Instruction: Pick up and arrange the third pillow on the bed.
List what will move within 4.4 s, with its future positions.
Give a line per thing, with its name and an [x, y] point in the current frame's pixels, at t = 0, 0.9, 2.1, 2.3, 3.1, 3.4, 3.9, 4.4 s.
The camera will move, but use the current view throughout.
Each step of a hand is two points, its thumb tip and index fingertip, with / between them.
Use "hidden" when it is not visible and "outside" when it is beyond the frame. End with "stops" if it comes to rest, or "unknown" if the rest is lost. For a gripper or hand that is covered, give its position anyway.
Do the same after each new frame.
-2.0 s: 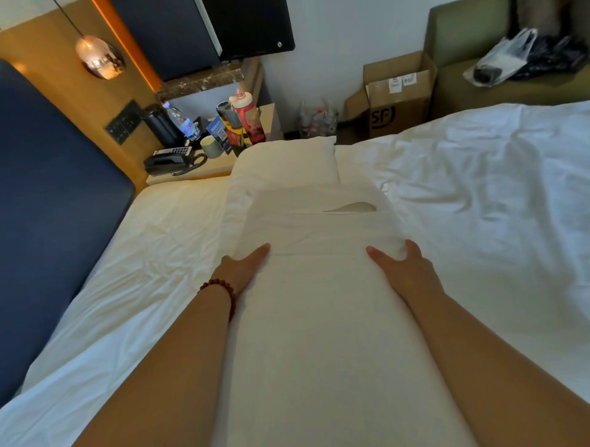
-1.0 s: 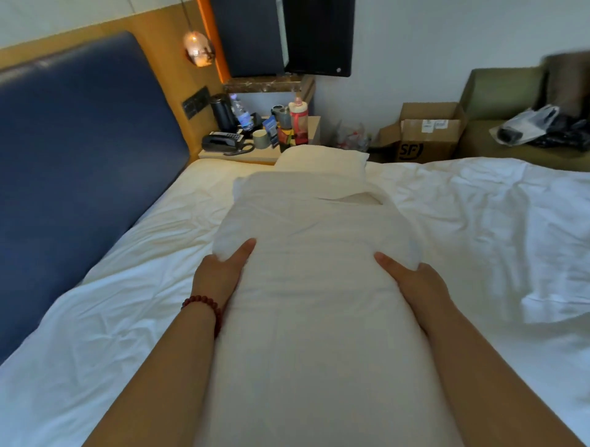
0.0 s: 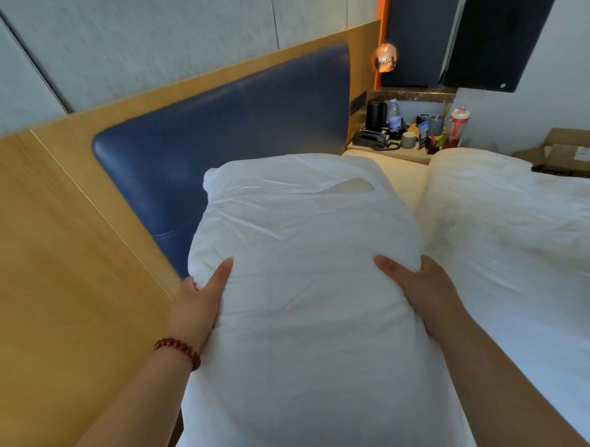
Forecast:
white pillow: [313, 300] [345, 176] [373, 166] [373, 165] [380, 171] [380, 172] [380, 171] [371, 170]
left hand: [228, 257]/[219, 276] [296, 109]/[282, 139] [362, 139]/[351, 138] [376, 145]/[371, 139] [375, 162]/[370, 157] [375, 163]/[370, 158] [372, 159]/[356, 149] [362, 143]/[355, 151]
right hand: [377, 258]/[389, 257] [404, 128]/[417, 143] [399, 151]/[417, 154] [389, 150]/[402, 149] [390, 169]/[400, 166] [390, 170]/[399, 168] [390, 171]/[397, 169] [394, 161]/[402, 159]

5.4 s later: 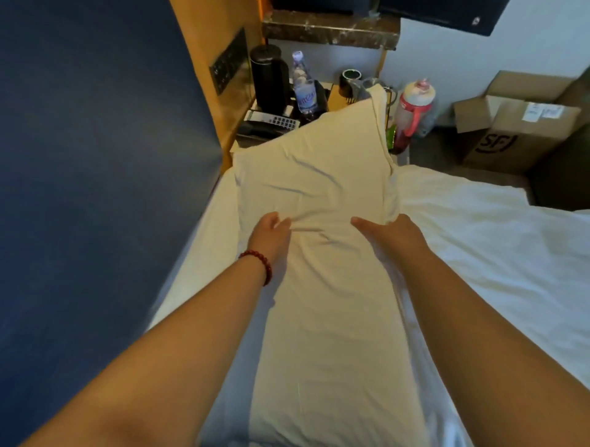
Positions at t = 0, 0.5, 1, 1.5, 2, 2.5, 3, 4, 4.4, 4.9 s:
white pillow: [327, 267] [324, 268] [302, 247] [240, 191] [156, 218] [152, 218] [162, 242] [168, 217] [176, 220] [176, 223]
left hand: [289, 218]/[277, 216] [282, 216]/[269, 244] [242, 216]/[222, 212] [54, 126]/[61, 133] outside [75, 158]/outside [147, 172]/[103, 165] [167, 213]/[116, 172] [174, 217]/[124, 182] [175, 219]/[126, 182]
right hand: [353, 216]/[387, 216] [367, 218]/[400, 233] [361, 197]/[383, 195] [317, 131]/[327, 117] [173, 173]/[200, 163] [248, 197]/[216, 212] [276, 229]/[227, 246] [196, 321]/[184, 293] [175, 367]/[164, 335] [218, 251]/[221, 230]

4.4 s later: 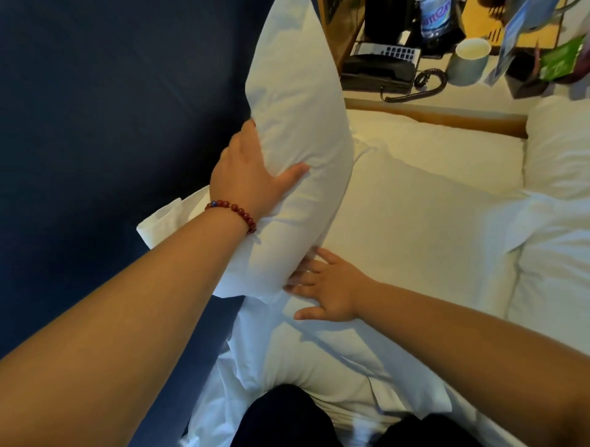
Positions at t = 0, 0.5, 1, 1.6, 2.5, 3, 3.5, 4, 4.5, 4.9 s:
white pillow: [286, 170] [285, 174] [285, 175] [281, 176] [271, 184] [256, 185] stops
white pillow: [410, 258] [410, 258] [410, 258] [420, 269] [421, 249] [420, 250] [412, 248] [406, 254] [399, 270] [399, 280]
left hand: [310, 162]/[258, 124] [309, 165]/[258, 124] [315, 167]/[265, 126] [328, 181]/[274, 140] [359, 176]/[340, 115] [434, 268]/[423, 229] [417, 286]/[405, 246] [364, 336]/[356, 294] [310, 312]/[311, 309] [291, 313]/[294, 311]
right hand: [299, 314]/[284, 282] [340, 204]/[337, 182] [341, 192]/[337, 171] [432, 265]/[493, 251] [484, 245]/[513, 254] [535, 309]/[521, 316] [477, 348]/[464, 364] [485, 382]/[484, 382] [431, 379]/[419, 374] [392, 367]/[386, 359]

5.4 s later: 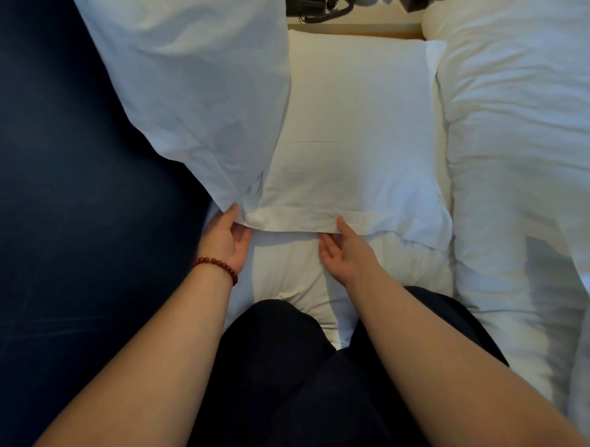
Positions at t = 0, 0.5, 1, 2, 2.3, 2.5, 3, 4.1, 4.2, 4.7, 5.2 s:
white pillow: [203, 83] [206, 92] [209, 45] [194, 8] outside outside outside outside outside outside outside
white pillow: [355, 138] [357, 141] [353, 161] stops
left hand: [238, 205]/[241, 201] [228, 208]/[223, 205] [151, 88]/[157, 85] [89, 139]/[100, 147] [96, 166]/[118, 178] [89, 81]/[101, 84] outside outside outside outside outside
right hand: [335, 217]/[330, 220] [313, 219]/[307, 227] [256, 89]/[246, 96] outside [197, 67]/[141, 27] outside outside outside outside outside outside

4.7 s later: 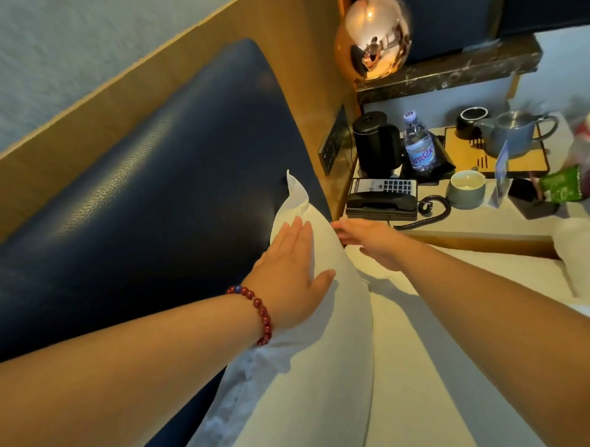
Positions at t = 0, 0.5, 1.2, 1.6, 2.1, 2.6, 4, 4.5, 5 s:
white pillow: [300, 336] [308, 321] [289, 347] stops
white pillow: [456, 378] [456, 378] [446, 392] [453, 392] [469, 409] [474, 414] outside stops
left hand: [336, 267]/[309, 217] [336, 273]/[325, 224] [354, 282]/[331, 224] [366, 302]/[358, 245] [372, 312]/[361, 260] [376, 315]/[365, 268] outside/[399, 444] outside outside
right hand: [338, 218]/[329, 227] [330, 220]/[328, 228] [374, 265]/[386, 274] [390, 263]/[396, 267] [437, 294]/[456, 305] [445, 287]/[455, 284] outside outside outside

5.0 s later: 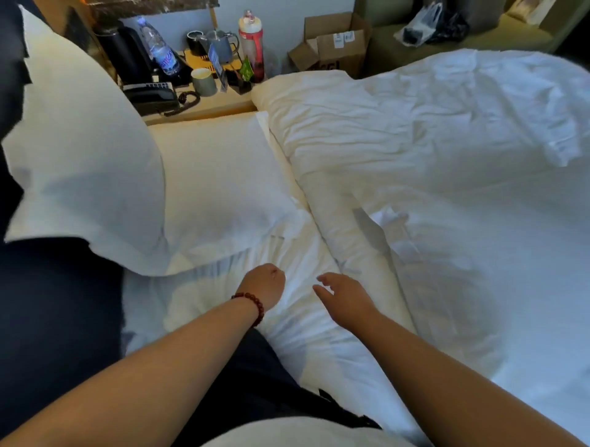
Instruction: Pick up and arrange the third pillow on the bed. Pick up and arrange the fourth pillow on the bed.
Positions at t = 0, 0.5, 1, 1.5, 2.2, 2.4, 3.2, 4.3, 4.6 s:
white pillow: [498, 286] [498, 286] [498, 286] [498, 286] [498, 286] [498, 286] [498, 286] [549, 302] [580, 384]
left hand: [277, 272]/[280, 286] [365, 367]/[366, 377] outside outside outside outside outside outside outside
right hand: [313, 286]/[317, 279] [390, 351]/[383, 339] [388, 413]/[378, 398] outside outside outside outside outside/[572, 236] outside

